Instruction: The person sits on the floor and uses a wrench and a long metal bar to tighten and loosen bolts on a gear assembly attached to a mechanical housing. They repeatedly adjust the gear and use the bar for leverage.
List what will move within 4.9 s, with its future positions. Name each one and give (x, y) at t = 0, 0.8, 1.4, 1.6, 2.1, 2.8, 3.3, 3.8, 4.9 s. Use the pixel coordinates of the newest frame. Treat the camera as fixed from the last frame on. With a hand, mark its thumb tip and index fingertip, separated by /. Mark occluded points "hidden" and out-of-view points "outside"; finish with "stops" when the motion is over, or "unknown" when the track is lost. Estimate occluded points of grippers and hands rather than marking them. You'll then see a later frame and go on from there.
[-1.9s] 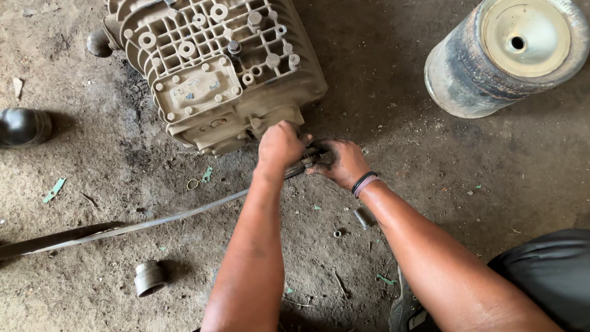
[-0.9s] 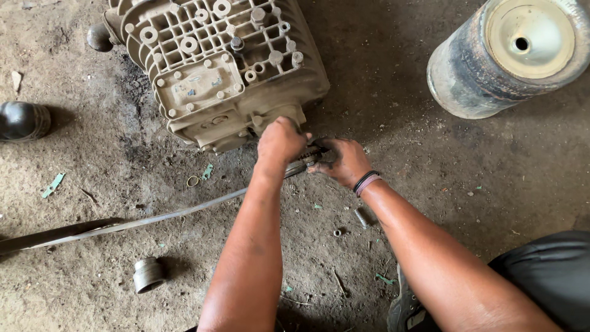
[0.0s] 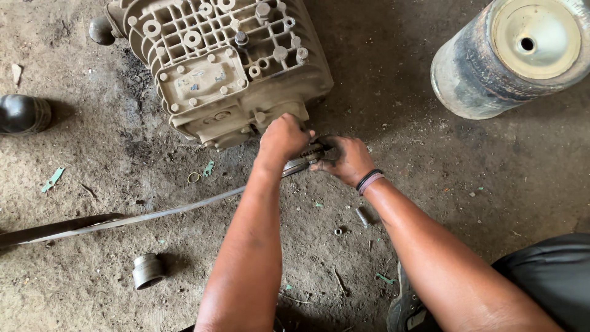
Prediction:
long flat metal bar with flange end: (155, 215) (157, 217) (159, 215) (159, 216) (162, 216) (162, 216) (166, 221) (169, 221) (151, 228)
steel bolt: (363, 217) (363, 217) (363, 217) (363, 217) (363, 217) (363, 217) (363, 217) (363, 217) (344, 217)
left hand: (317, 132)/(302, 132) (317, 133)/(298, 133) (320, 133)/(298, 133) (317, 132)/(301, 134) (319, 132)/(297, 133) (318, 135)/(301, 140) (319, 135)/(298, 135) (320, 133)/(300, 134) (242, 134)/(241, 134)
right hand: (311, 171)/(321, 141) (311, 171)/(319, 143) (314, 168)/(322, 143) (313, 168)/(322, 141) (313, 167)/(323, 142) (311, 169)/(320, 146) (312, 172)/(320, 147) (312, 174)/(321, 148) (344, 215)/(361, 208)

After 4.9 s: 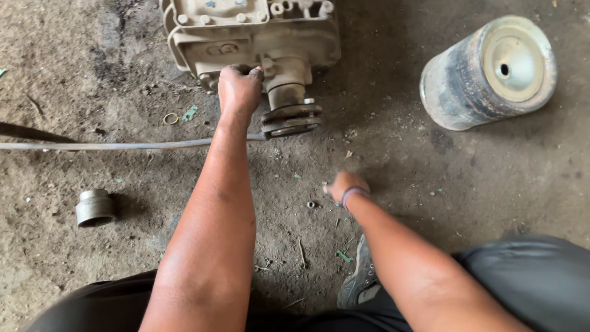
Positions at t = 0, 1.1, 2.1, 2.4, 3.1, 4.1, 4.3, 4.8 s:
long flat metal bar with flange end: (129, 146) (115, 150) (135, 133) (139, 132) (113, 146) stops
steel hex nut: (312, 204) (312, 204) (312, 204) (304, 178) (278, 92) (288, 93) stops
left hand: (259, 70)/(255, 73) (261, 111)/(259, 99) (295, 125)/(271, 99) (292, 122)/(265, 95) (299, 124)/(276, 110) (299, 122)/(277, 105) stops
right hand: (324, 189)/(339, 186) (288, 130)/(289, 135) (310, 156)/(323, 157) (312, 194)/(324, 184) (279, 86)/(282, 82) (287, 91)/(295, 83) stops

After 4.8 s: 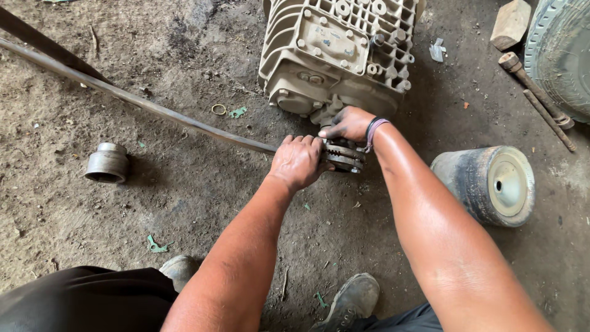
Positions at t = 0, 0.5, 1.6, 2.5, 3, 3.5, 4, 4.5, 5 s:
long flat metal bar with flange end: (161, 111) (180, 113) (197, 121) (189, 119) (189, 119) (193, 122) (194, 121) (192, 120) (199, 121)
right hand: (322, 137)/(329, 132) (328, 133)/(329, 128) (319, 134)/(327, 127) (320, 136)/(338, 132) (324, 138)/(330, 131) (326, 139)/(336, 134) (324, 138)/(335, 137) (321, 138)/(331, 135) (347, 112)/(351, 111)

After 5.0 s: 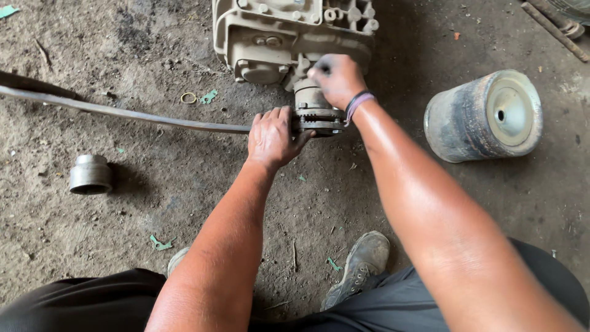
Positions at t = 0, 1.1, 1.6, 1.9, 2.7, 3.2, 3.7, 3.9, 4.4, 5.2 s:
large steel socket: (90, 175) (90, 175) (104, 173) (157, 162) (241, 183) (284, 194) (277, 190) (285, 181) (297, 192) (302, 191)
long flat metal bar with flange end: (143, 117) (125, 122) stops
left hand: (313, 133)/(288, 116) (207, 102)/(195, 104) (119, 163)/(56, 169) (161, 152)/(107, 149) (274, 170)/(261, 176) outside (281, 67)/(275, 67) (291, 69)/(284, 68) (304, 77)/(296, 71) (283, 69)/(275, 67)
right hand: (312, 72)/(316, 70) (350, 106)/(352, 114) (336, 144)/(343, 151) (275, 190)/(281, 174) (279, 172)/(275, 149) (280, 189)/(269, 174) (273, 211)/(268, 197) (279, 198)/(278, 185) (293, 210)/(304, 192) (299, 209)/(308, 195)

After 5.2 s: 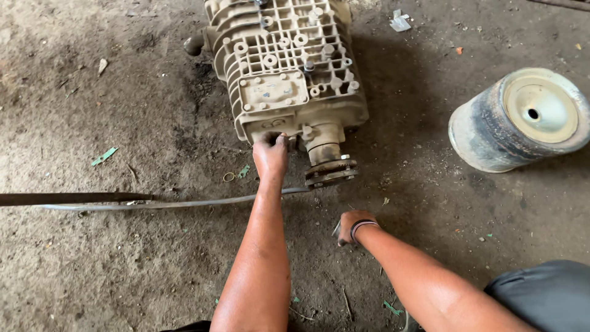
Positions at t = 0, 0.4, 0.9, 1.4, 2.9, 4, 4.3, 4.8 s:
large steel socket: (339, 229) (335, 233) (333, 234) (335, 233) (338, 231) (321, 214) (308, 213) (296, 210)
cross-shaped wrench with ring centre: hidden hidden hidden hidden outside (284, 213) (282, 251) (284, 258)
left hand: (283, 135)/(280, 135) (274, 132)/(275, 133) (273, 134)/(275, 134) (238, 117)/(242, 116) outside (280, 217)/(281, 211) (280, 251)/(279, 251) (283, 261)/(285, 265)
right hand: (341, 246)/(349, 232) (337, 251)/(345, 234) (337, 252)/(344, 235) (338, 252)/(344, 235) (341, 245)/(343, 222) (324, 206)/(318, 210) (311, 206)/(307, 209) (300, 208)/(294, 209)

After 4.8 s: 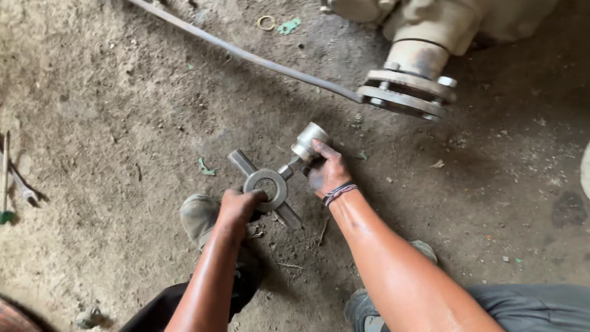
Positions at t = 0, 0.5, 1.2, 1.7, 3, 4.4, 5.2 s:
large steel socket: (311, 142) (356, 146) (363, 147) (368, 147) hidden hidden hidden
cross-shaped wrench with ring centre: (265, 189) (307, 192) (320, 192) (327, 187) (350, 161) (351, 157) (354, 153)
left hand: (262, 193)/(263, 196) (305, 197)/(307, 198) (317, 195)/(317, 196) (324, 191)/(327, 190) (349, 165)/(345, 166) (295, 145)/(327, 147) (303, 148)/(351, 142)
right hand: (317, 143)/(310, 137) (355, 143)/(351, 136) (362, 145)/(352, 144) (382, 158)/(366, 147) (389, 160)/(372, 156) (405, 157)/(381, 171) (410, 153)/(384, 165)

